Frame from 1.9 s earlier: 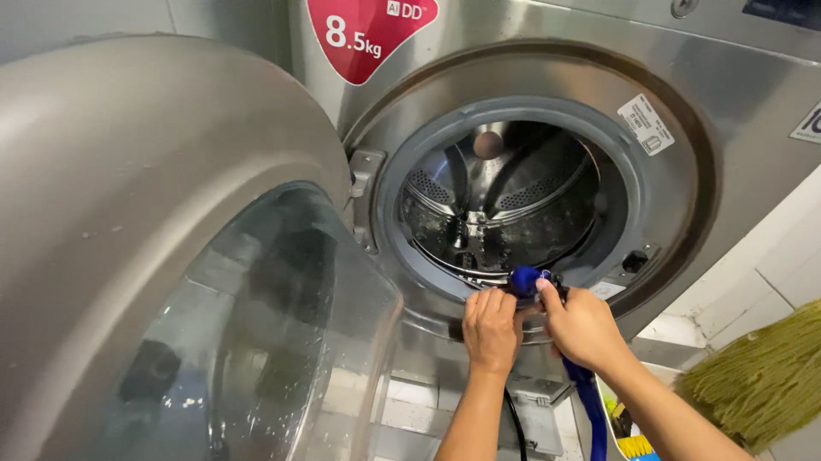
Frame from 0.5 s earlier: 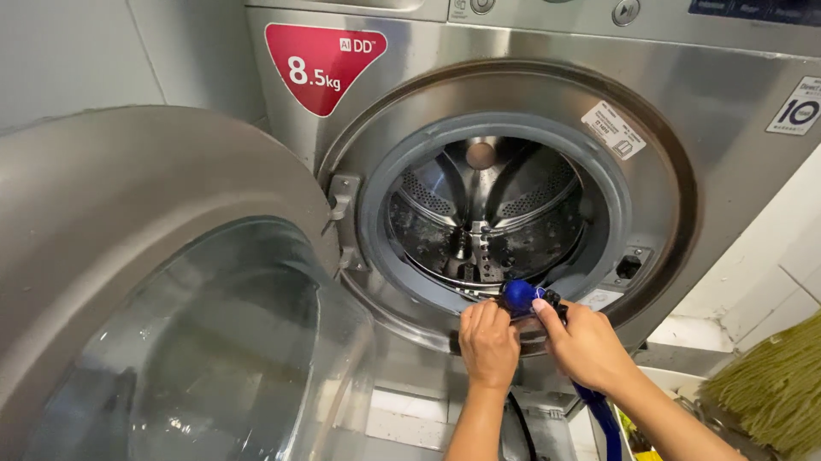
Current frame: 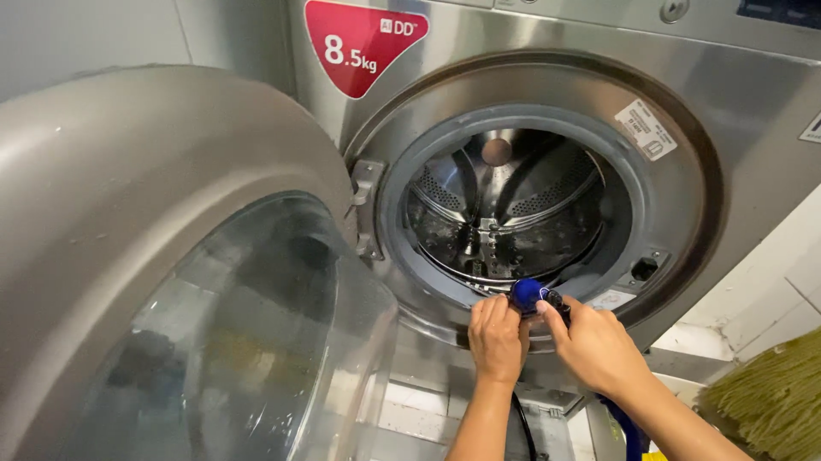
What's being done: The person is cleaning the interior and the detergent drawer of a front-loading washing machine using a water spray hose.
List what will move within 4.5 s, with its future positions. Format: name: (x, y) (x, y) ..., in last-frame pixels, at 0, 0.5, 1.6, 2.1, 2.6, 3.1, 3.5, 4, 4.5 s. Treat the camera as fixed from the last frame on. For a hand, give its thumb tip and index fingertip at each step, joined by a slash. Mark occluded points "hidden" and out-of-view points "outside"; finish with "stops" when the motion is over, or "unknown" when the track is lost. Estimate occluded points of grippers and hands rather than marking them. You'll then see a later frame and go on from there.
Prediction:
blue hose with spray nozzle: (534, 297) (551, 302) (591, 284) (605, 257) (541, 256) (538, 252) (539, 248) (533, 243) (526, 248)
left hand: (525, 320)/(517, 311) (523, 325)/(516, 313) (546, 326)/(530, 305) (571, 313)/(536, 277) (549, 307)/(540, 291) (550, 303)/(543, 287) (552, 302)/(542, 286) (549, 298)/(543, 283) (554, 291)/(543, 283)
right hand: (541, 306)/(557, 315) (557, 312)/(573, 320) (595, 300)/(603, 327) (619, 274)/(632, 297) (545, 262)/(588, 296) (537, 259)/(583, 281) (535, 252)/(583, 270) (531, 247)/(578, 264) (523, 248)/(580, 290)

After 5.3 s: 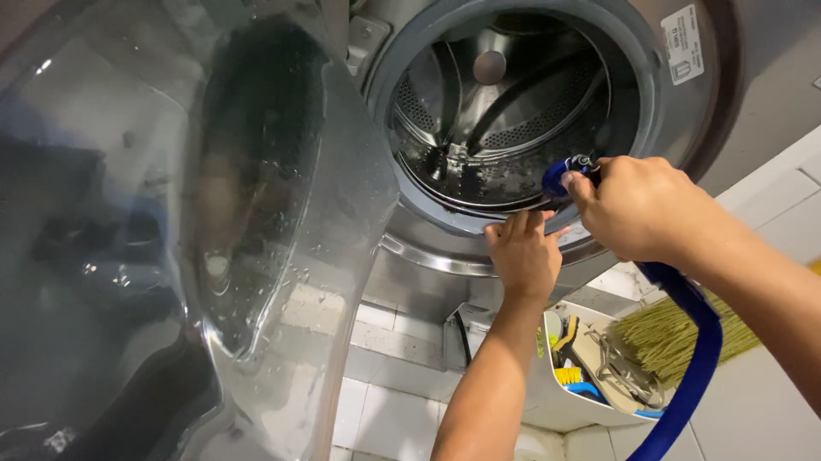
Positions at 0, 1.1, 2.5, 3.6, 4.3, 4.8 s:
blue hose with spray nozzle: (566, 177) (585, 167) (533, 187) (526, 190) (560, 406) (527, 438)
left hand: (562, 227)/(549, 217) (562, 227)/(551, 215) (547, 232)/(543, 219) (551, 236)/(549, 226) (567, 257)/(553, 234) (596, 267)/(573, 242)
right hand: (569, 178)/(606, 201) (591, 169)/(626, 194) (535, 192)/(572, 212) (529, 190)/(562, 223) (556, 448)/(567, 429) outside

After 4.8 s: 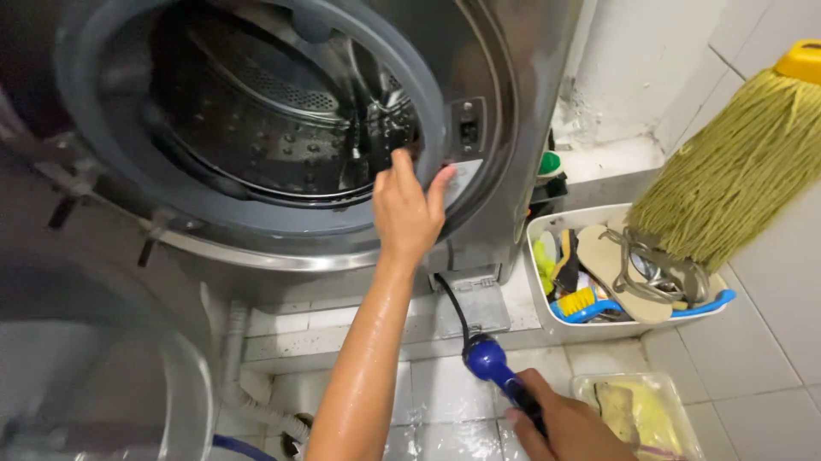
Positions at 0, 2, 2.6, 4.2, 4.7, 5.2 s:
blue hose with spray nozzle: (493, 365) outside (442, 401) hidden hidden hidden
left hand: (451, 170)/(414, 159) (437, 257)/(413, 232) (461, 441)/(462, 437) unknown
right hand: (512, 418)/(517, 390) outside (466, 460)/(461, 440) unknown

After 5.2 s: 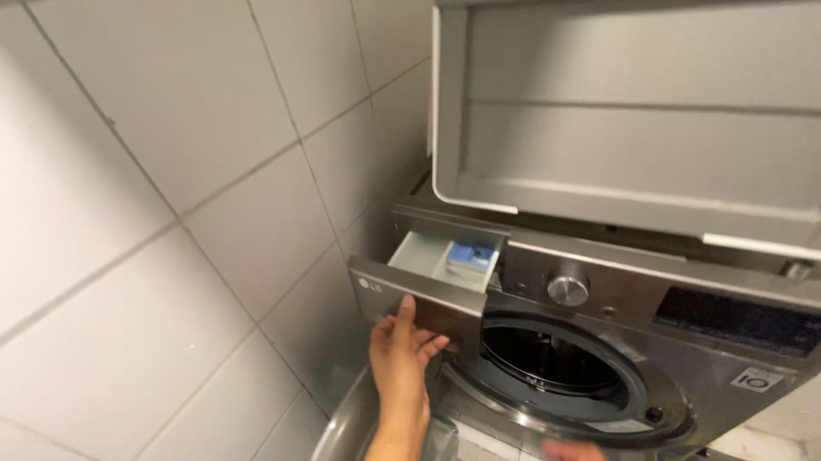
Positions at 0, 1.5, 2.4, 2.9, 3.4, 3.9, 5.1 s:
white detergent drawer with blue insert: (432, 278) (435, 298) (432, 304) (417, 356) outside outside outside
left hand: (406, 303)/(406, 313) (426, 327)/(426, 355) (428, 311)/(433, 337) (404, 411)/(401, 422) unknown
right hand: (560, 434)/(552, 417) (476, 288)/(485, 259) (481, 293)/(463, 263) (467, 350)/(461, 300) outside outside outside

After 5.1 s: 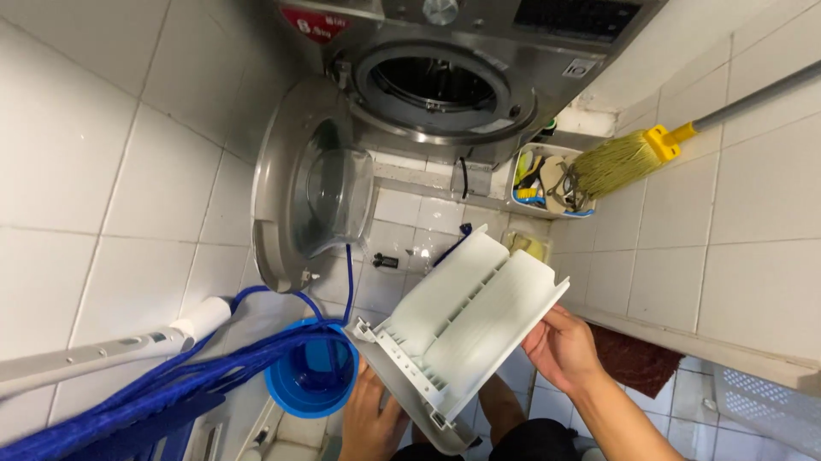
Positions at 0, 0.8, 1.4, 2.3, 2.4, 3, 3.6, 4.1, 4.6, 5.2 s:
blue hose with spray nozzle: (464, 233) (464, 233) (502, 254) (416, 326) (413, 326) (410, 322) (409, 320) (409, 320) (435, 309) (457, 327)
white detergent drawer with blue insert: (455, 333) (373, 302) (380, 284) (371, 276) (368, 280) (365, 280) (365, 279) (363, 278) (364, 278) (372, 264)
left hand: (413, 404)/(409, 377) (367, 319)/(366, 326) (377, 309)/(374, 311) (367, 297)/(360, 298) (364, 299)/(355, 300) (357, 302)/(350, 301) (357, 301)/(350, 300) (356, 302)/(349, 299) (356, 304)/(349, 301) (378, 287)/(362, 276)
right hand: (534, 301)/(511, 289) (439, 289)/(452, 291) (454, 258)/(465, 255) (404, 314)/(412, 317) (402, 313)/(410, 317) (401, 309)/(408, 315) (399, 306)/(407, 313) (399, 306)/(406, 314) (413, 304)/(418, 302) (434, 322)/(442, 323)

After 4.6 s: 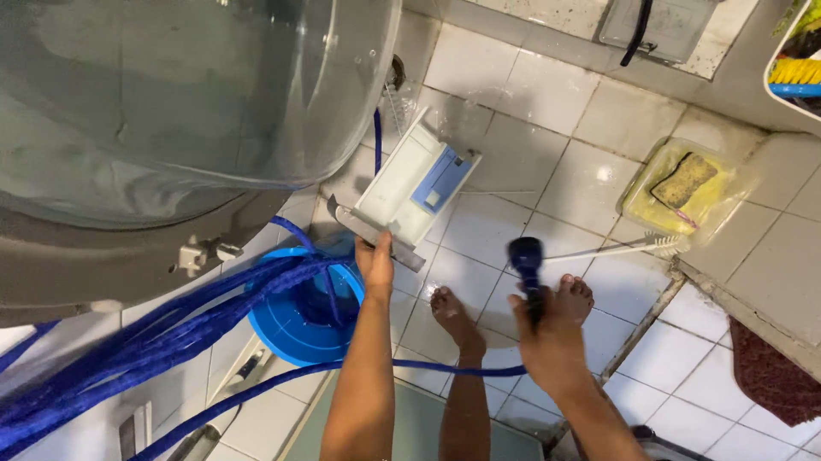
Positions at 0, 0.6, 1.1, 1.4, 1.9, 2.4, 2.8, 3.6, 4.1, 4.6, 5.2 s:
blue hose with spray nozzle: (527, 264) (560, 302) (568, 326) (565, 336) (487, 342) (487, 311) (488, 315) (510, 277) (516, 280) (471, 299) (537, 339)
white detergent drawer with blue insert: (407, 190) (429, 180) (435, 169) (429, 173) (417, 182) (413, 218) (409, 221) (419, 225) (411, 232) (419, 234) (419, 219)
left hand: (387, 235)/(375, 225) (433, 232)/(403, 205) (402, 227)/(394, 219) (400, 243)/(396, 233) (401, 243)/(391, 235) (407, 248)/(392, 251) (398, 256)/(386, 259) (396, 271)/(389, 261) (393, 271)/(385, 263) (413, 259)/(393, 259) (428, 286)/(432, 263)
right hand: (514, 298)/(522, 290) (550, 336)/(561, 335) (552, 366)/(570, 351) (551, 379)/(571, 360) (494, 386)/(515, 363) (482, 342)/(500, 343) (486, 341)/(502, 348) (505, 308)/(525, 310) (505, 314)/(524, 314) (463, 334)/(486, 332) (528, 381)/(543, 366)

